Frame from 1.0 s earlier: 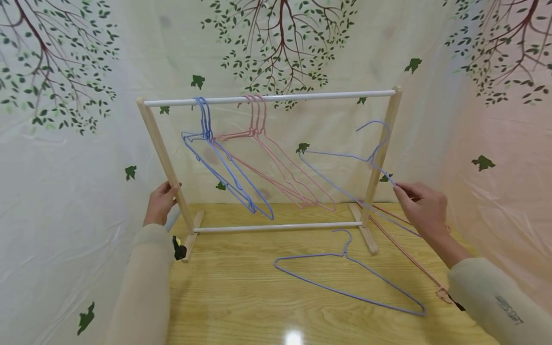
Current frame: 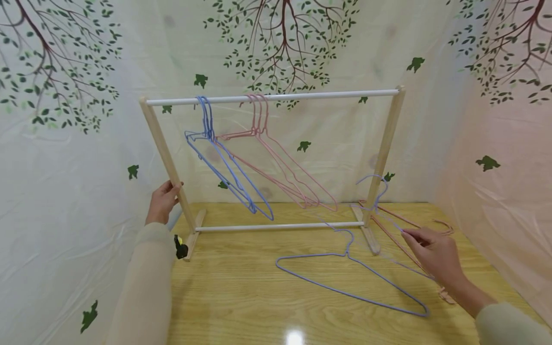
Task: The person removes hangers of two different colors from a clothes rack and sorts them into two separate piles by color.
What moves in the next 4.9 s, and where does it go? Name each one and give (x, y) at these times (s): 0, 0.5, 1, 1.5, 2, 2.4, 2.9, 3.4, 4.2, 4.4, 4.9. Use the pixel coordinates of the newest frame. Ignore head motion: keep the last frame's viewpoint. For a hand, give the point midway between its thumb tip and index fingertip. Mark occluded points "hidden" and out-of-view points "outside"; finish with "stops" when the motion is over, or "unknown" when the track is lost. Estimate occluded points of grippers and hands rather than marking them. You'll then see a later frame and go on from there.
blue wire hanger: (369, 227) (362, 256) (354, 268) (350, 272) stops
right hand: (403, 235) (395, 260) (383, 266) (375, 261) (374, 261) (372, 258) (367, 230) (350, 182) (307, 166) (302, 168) (301, 168)

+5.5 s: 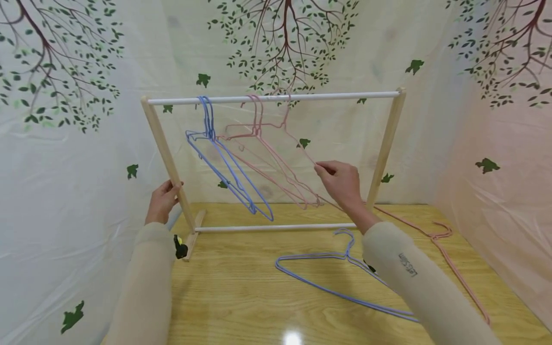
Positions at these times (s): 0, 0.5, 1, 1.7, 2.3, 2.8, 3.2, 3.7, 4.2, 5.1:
pink wire hanger: (290, 156) (312, 155) (335, 166) (369, 190) (404, 200) (432, 202) (465, 208) (463, 216) (440, 236) (434, 258)
right hand: (316, 165) (340, 173) (364, 189) (398, 218) (432, 236) (459, 243) (493, 254) (497, 257) (472, 260) (470, 272)

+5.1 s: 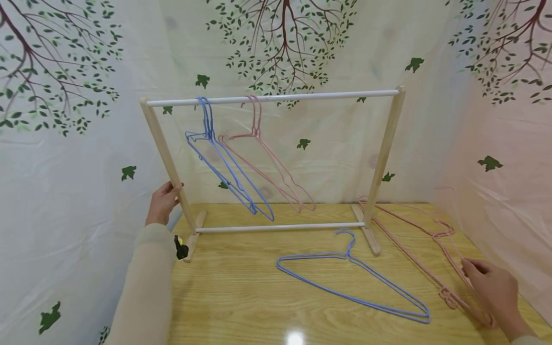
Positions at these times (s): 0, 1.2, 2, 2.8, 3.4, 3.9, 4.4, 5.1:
pink wire hanger: (431, 249) (442, 263) stops
pink wire hanger: (267, 160) (267, 160) (267, 160) (268, 163) (271, 162) (281, 158) (296, 156) (318, 161)
right hand: (465, 261) (453, 247) (361, 197) (285, 170) (292, 167) (302, 165) (319, 165) (342, 177)

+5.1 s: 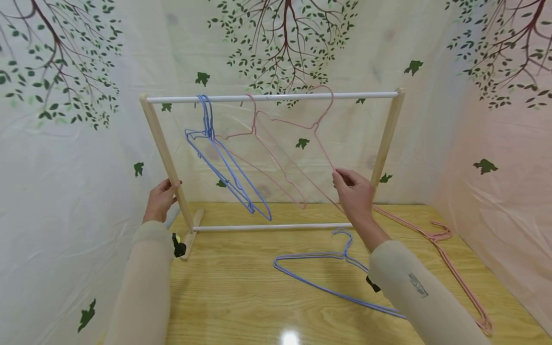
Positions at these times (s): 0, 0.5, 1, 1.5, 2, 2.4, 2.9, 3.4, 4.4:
pink wire hanger: (311, 156) (328, 168) (346, 179) (365, 191) (393, 197) (411, 199) (441, 206) (469, 218) (427, 244)
right hand: (334, 171) (353, 187) (370, 200) (388, 216) (416, 227) (435, 231) (468, 239) (494, 246) (449, 256)

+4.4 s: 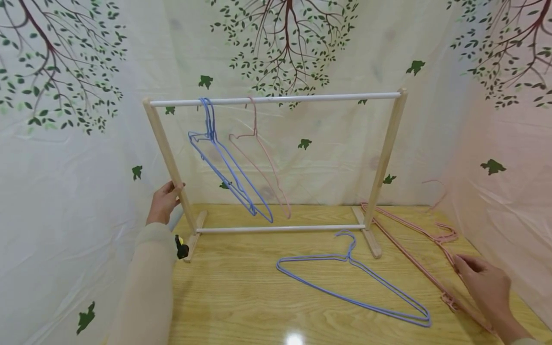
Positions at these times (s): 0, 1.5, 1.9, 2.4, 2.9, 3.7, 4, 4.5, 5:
pink wire hanger: (259, 163) (259, 163) (259, 163) (259, 163) (259, 163) (265, 156) (269, 147) (278, 148) (296, 164)
right hand: (454, 259) (423, 226) (381, 200) (327, 168) (291, 157) (282, 159) (287, 154) (300, 158) (318, 176)

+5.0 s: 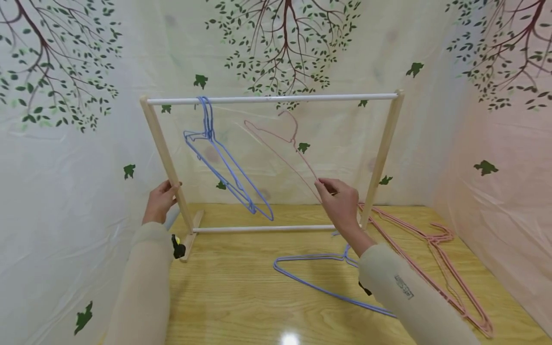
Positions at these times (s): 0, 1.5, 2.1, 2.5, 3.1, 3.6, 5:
pink wire hanger: (295, 168) (375, 209) (413, 220) (448, 231) (440, 238) (422, 243) (420, 253)
right hand: (317, 181) (401, 232) (443, 250) (474, 260) (466, 257) (439, 254) (432, 239)

